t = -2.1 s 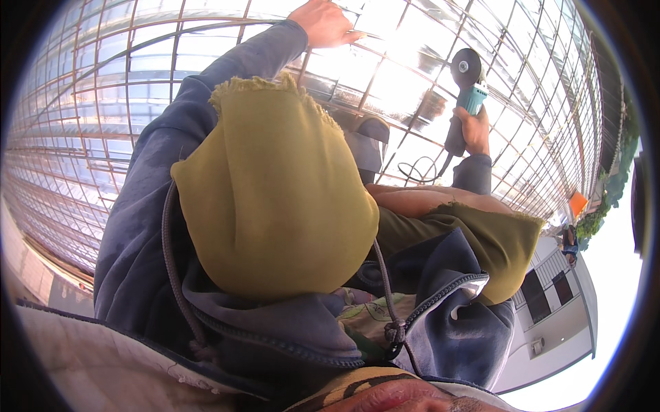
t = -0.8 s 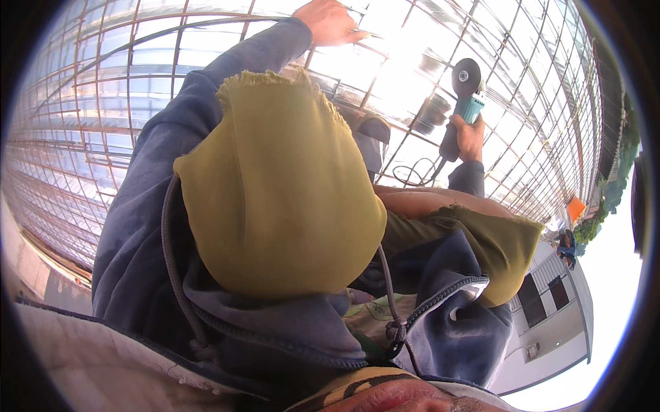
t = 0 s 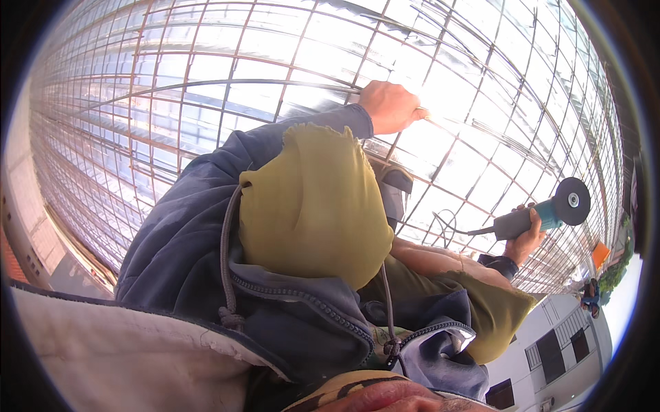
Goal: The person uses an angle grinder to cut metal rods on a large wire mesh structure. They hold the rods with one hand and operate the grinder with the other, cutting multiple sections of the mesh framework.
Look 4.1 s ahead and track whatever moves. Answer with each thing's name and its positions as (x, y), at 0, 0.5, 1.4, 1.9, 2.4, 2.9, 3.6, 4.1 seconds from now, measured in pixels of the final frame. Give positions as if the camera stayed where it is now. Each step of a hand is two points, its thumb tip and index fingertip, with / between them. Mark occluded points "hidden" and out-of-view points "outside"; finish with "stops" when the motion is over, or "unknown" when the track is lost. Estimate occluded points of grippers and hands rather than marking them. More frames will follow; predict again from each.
teal and black angle grinder: (543, 214) (543, 244) (546, 203) (545, 203) (546, 213) (539, 220) (495, 159) (490, 148)
long thin metal rods: (330, 87) (433, 88) (337, 58) (238, 65) (266, 54) (382, 76) (341, 74) (336, 75)
left hand: (426, 112)/(403, 111) (507, 123)/(482, 118) (323, 62)/(323, 53) (324, 68)/(309, 73) (369, 66)/(353, 61) (416, 86)/(397, 83) (377, 82)/(368, 77) (381, 83)/(372, 80)
right hand: (533, 211)/(534, 205) (533, 238)/(535, 233) (533, 204)/(537, 196) (537, 203)/(532, 197) (542, 211)/(534, 204) (528, 218)/(531, 214) (485, 167)/(491, 160) (478, 156)/(486, 151)

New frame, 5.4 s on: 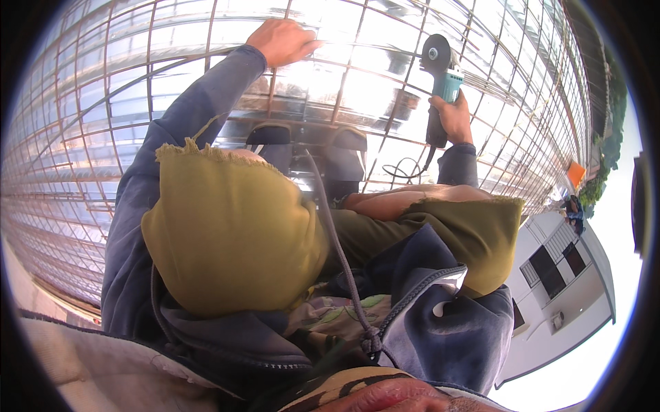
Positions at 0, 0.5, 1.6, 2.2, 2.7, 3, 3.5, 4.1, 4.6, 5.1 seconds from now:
long thin metal rods: (253, 46) (245, 49) (238, 48) stops

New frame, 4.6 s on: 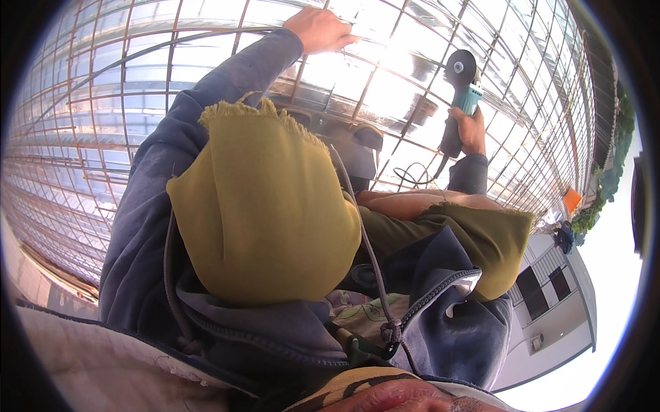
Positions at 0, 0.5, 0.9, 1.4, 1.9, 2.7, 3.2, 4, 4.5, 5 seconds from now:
teal and black angle grinder: (465, 101) (464, 106) (463, 104) (462, 103) (463, 104) (462, 103) (503, 132) (513, 173) (528, 180) (505, 155)
long thin metal rods: (266, 31) (265, 31) (266, 31) (267, 31) (267, 30) (267, 30) (272, 30) (296, 29) (292, 18) (314, 22)
left hand: (352, 38)/(336, 34) (352, 38)/(335, 34) (351, 38)/(335, 33) (353, 40)/(335, 33) (352, 40)/(336, 33) (352, 39)/(336, 32) (362, 42)/(342, 37) (279, 35)/(282, 19) (279, 23)/(278, 18) (337, 28)/(339, 17)
right hand: (452, 109)/(457, 105) (452, 116)/(456, 109) (451, 113)/(457, 107) (451, 112)/(456, 107) (450, 112)/(456, 107) (450, 112)/(456, 105) (491, 137)/(494, 132) (503, 166)/(505, 162) (516, 178)/(517, 173) (491, 154)/(494, 150)

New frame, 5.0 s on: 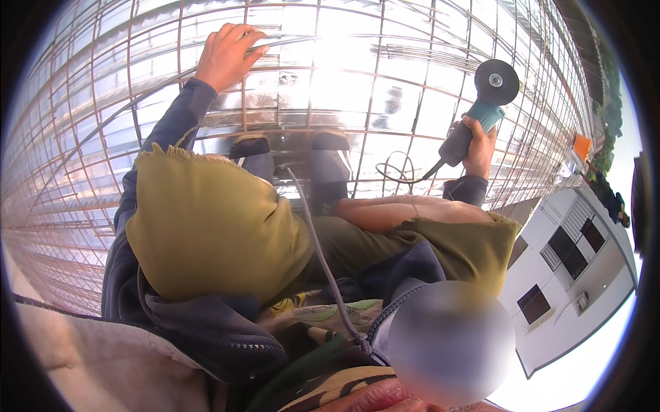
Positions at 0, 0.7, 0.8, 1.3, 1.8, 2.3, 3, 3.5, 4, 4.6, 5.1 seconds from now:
teal and black angle grinder: (483, 113) (423, 72) stops
long thin metal rods: (242, 49) (219, 64) (215, 66) (216, 67) (216, 66) (212, 66) (207, 68) stops
left hand: (264, 47)/(264, 35) (245, 48)/(234, 59) (244, 50)/(231, 64) (249, 54)/(230, 69) (257, 56)/(237, 64) stops
right hand: (467, 118)/(470, 112) (414, 86)/(422, 76) stops

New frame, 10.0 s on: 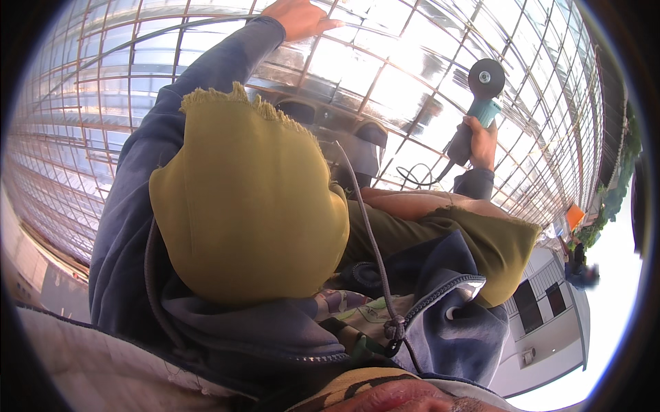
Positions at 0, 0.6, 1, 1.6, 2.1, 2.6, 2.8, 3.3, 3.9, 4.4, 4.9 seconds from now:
teal and black angle grinder: (481, 111) (491, 123) (486, 117) (490, 125) (484, 127) (485, 120) (485, 113) (487, 124) (490, 134) (490, 100) (493, 98)
long thin metal rods: (270, 16) (290, 14) (287, 18) (286, 16) (293, 11) outside outside outside (334, 8) (323, 7) (327, 10)
left hand: (339, 26)/(312, 23) (342, 24)/(312, 22) (338, 26)/(307, 25) (342, 24)/(316, 20) (339, 18)/(331, 9) (338, 0)/outside (340, 2)/outside (357, 8)/outside (366, 21)/(366, 11) (357, 13)/outside (363, 18)/outside
right hand: (468, 118)/(472, 113) (477, 128)/(483, 122) (472, 124)/(479, 116) (476, 129)/(482, 123) (470, 133)/(476, 126) (471, 124)/(477, 118) (472, 118)/(478, 112) (475, 128)/(480, 123) (479, 136)/(483, 132) (477, 107)/(482, 104) (482, 104)/(488, 100)

